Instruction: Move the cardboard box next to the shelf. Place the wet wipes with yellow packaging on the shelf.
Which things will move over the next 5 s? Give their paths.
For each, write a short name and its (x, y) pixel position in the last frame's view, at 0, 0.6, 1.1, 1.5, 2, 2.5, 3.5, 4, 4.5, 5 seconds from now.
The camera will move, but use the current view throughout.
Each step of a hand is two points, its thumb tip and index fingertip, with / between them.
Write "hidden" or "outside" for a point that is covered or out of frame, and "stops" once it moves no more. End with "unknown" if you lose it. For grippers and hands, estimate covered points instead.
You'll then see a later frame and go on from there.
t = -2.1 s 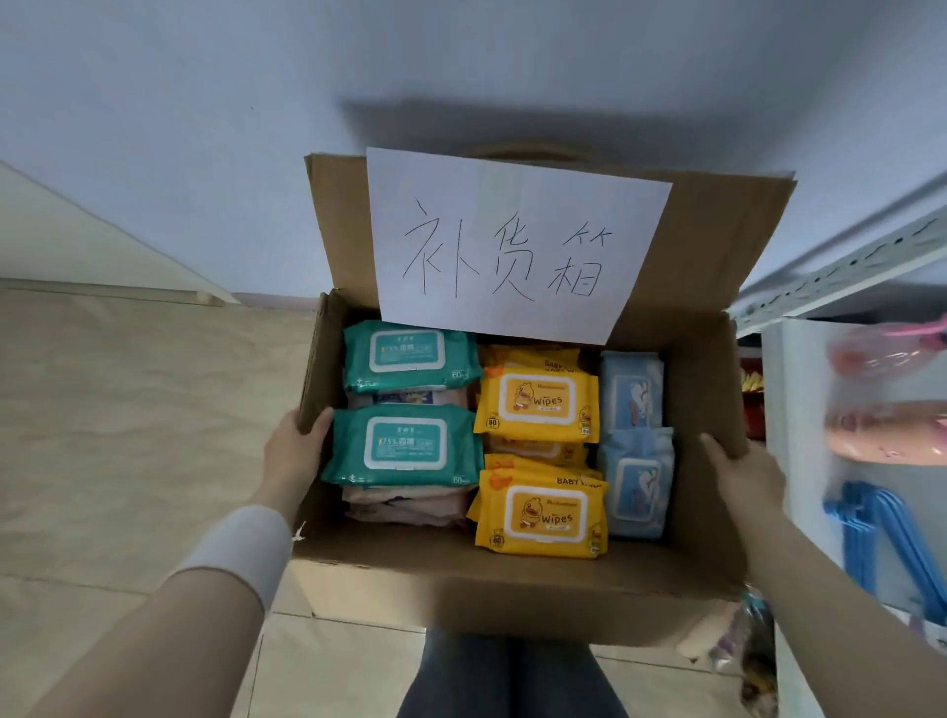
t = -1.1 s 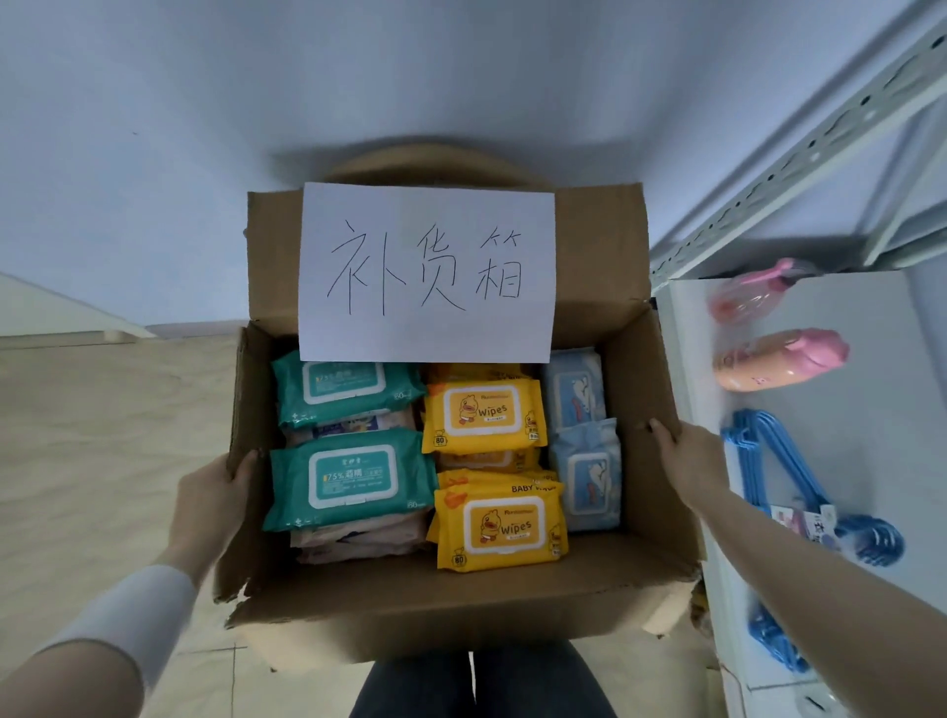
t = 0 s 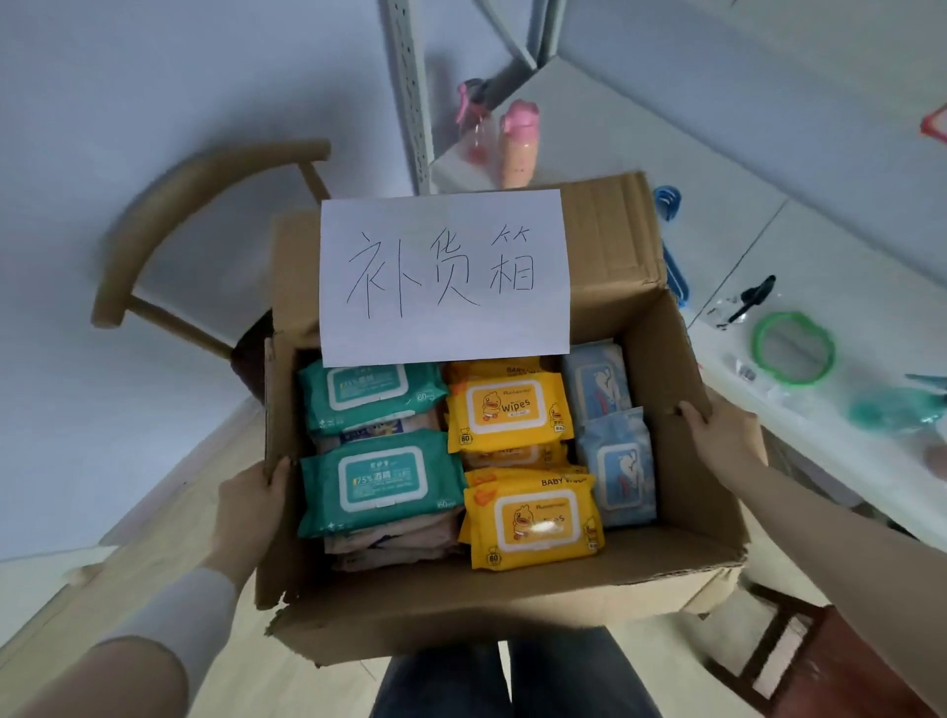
cardboard box with paper sign: (496, 444) (653, 577) outside outside outside outside outside outside outside outside
yellow baby wipes pack: (509, 410) (509, 410) (509, 410) (509, 410) (509, 410) (509, 410) (509, 410) (509, 410) (509, 410) outside
yellow baby wipes pack: (534, 521) (534, 521) (534, 521) (534, 521) (534, 521) (534, 521) (534, 521) (534, 521) (534, 521) outside
left hand: (280, 457)/(277, 485) (484, 428)/(463, 437) (780, 516)/(740, 521) outside outside outside outside outside outside outside
right hand: (683, 399)/(695, 417) outside outside outside outside outside outside outside outside outside

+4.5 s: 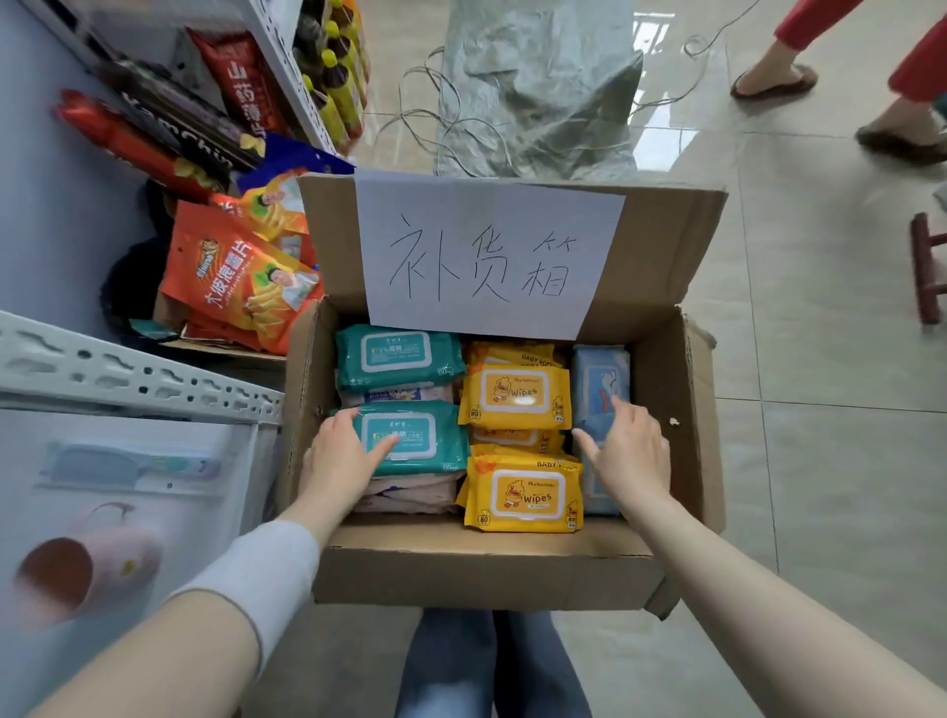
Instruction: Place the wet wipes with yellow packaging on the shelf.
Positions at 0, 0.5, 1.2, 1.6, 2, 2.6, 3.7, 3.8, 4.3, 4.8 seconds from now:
yellow baby wipes pack: (515, 395) (513, 390) (508, 389) (454, 344) hidden hidden hidden hidden hidden hidden
yellow baby wipes pack: (524, 493) (519, 484) (571, 486) (657, 571) hidden hidden hidden hidden hidden hidden
left hand: (395, 434)/(355, 406) (508, 382)/(459, 377) (514, 381)/(488, 375) (427, 363)/(400, 333) unknown
right hand: (576, 423)/(620, 390) (536, 489)/(574, 456) (582, 490)/(586, 485) (692, 572)/(659, 529) outside unknown

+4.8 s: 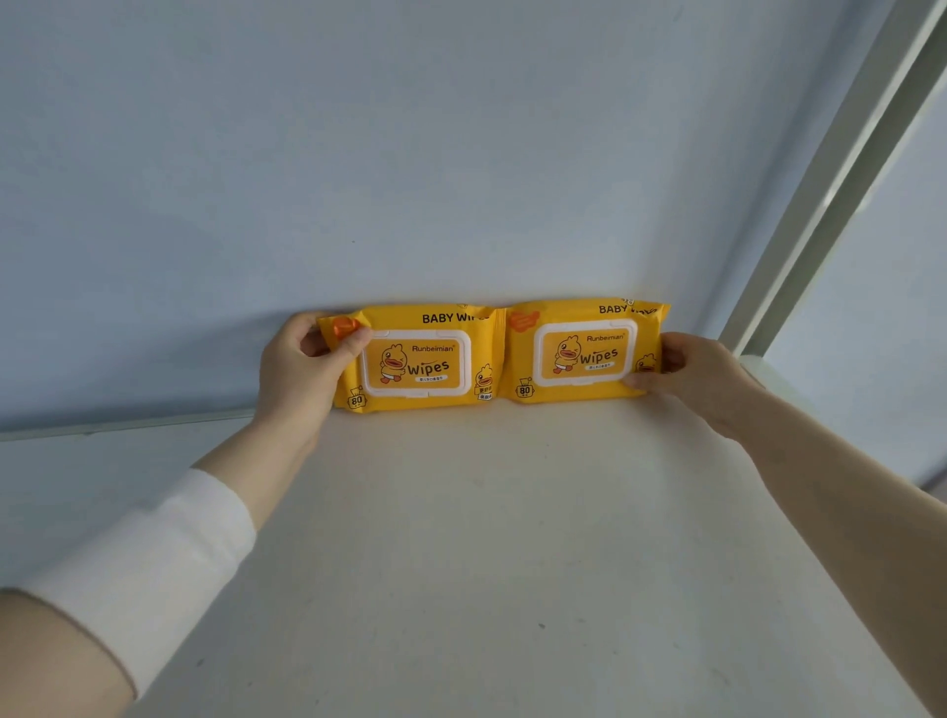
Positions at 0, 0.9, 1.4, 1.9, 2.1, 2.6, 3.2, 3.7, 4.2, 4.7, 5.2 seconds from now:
yellow baby wipes pack: (414, 358) (395, 365) stops
left hand: (368, 324)/(353, 322) (438, 441)/(412, 366) unknown
right hand: (624, 387)/(625, 354) (612, 443)/(629, 359) unknown

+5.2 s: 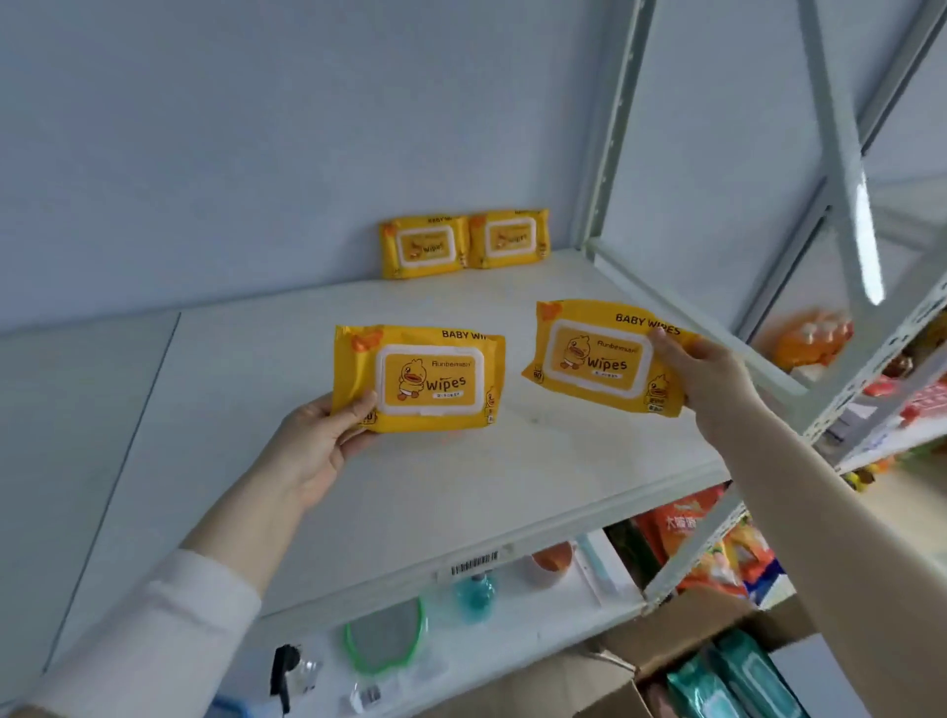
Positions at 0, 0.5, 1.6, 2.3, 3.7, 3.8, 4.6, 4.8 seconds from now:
yellow baby wipes pack: (419, 379) (422, 296) (412, 279) (419, 256) stops
yellow baby wipes pack: (610, 357) (544, 273) (501, 255) (502, 239) stops
left hand: (373, 398)/(382, 390) (397, 301)/(403, 295) (385, 274)/(363, 270) (567, 366)/(566, 338) outside outside outside outside
right hand: (650, 328)/(653, 345) (564, 244)/(564, 252) (525, 224)/(550, 213) (645, 394)/(655, 360) outside outside outside outside

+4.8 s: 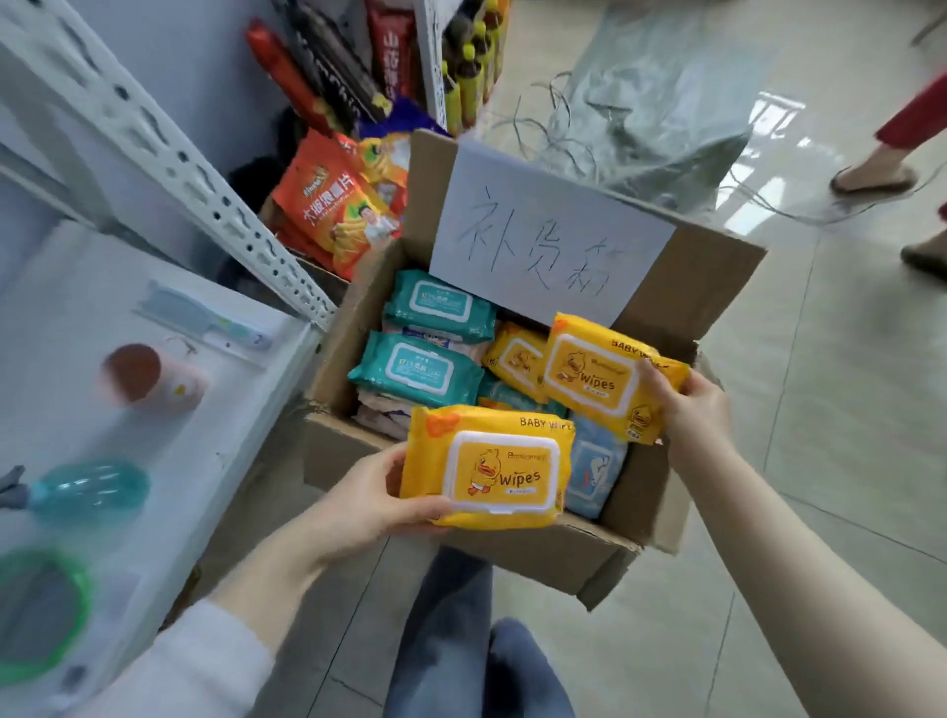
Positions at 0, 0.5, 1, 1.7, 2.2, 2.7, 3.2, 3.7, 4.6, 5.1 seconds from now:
yellow baby wipes pack: (510, 417) (510, 417) (510, 417) (510, 417) (510, 417) (510, 417) (510, 417) (510, 417) (513, 434) (523, 436)

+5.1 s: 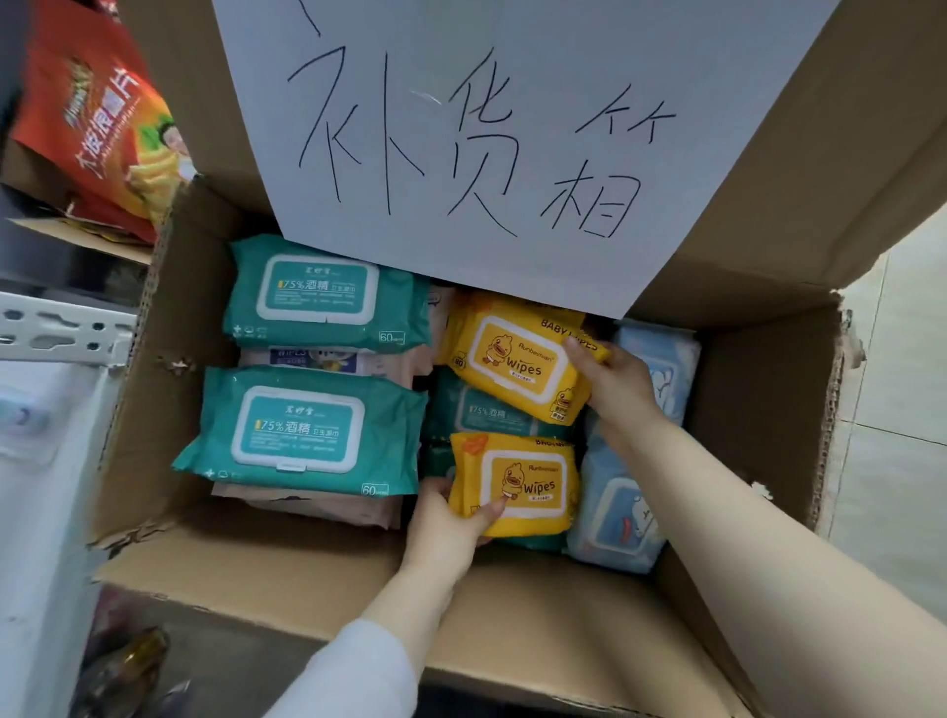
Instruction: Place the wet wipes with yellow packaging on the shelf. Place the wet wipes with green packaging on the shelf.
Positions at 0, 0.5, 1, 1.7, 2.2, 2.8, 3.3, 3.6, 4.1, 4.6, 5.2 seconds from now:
yellow baby wipes pack: (515, 484) (490, 646) hidden hidden hidden hidden hidden hidden hidden hidden hidden
yellow baby wipes pack: (522, 360) (650, 467) hidden hidden hidden hidden hidden hidden hidden hidden hidden
left hand: (504, 501)/(466, 485) (423, 698)/(430, 654) unknown
right hand: (561, 340)/(565, 341) (715, 434)/(720, 436) unknown

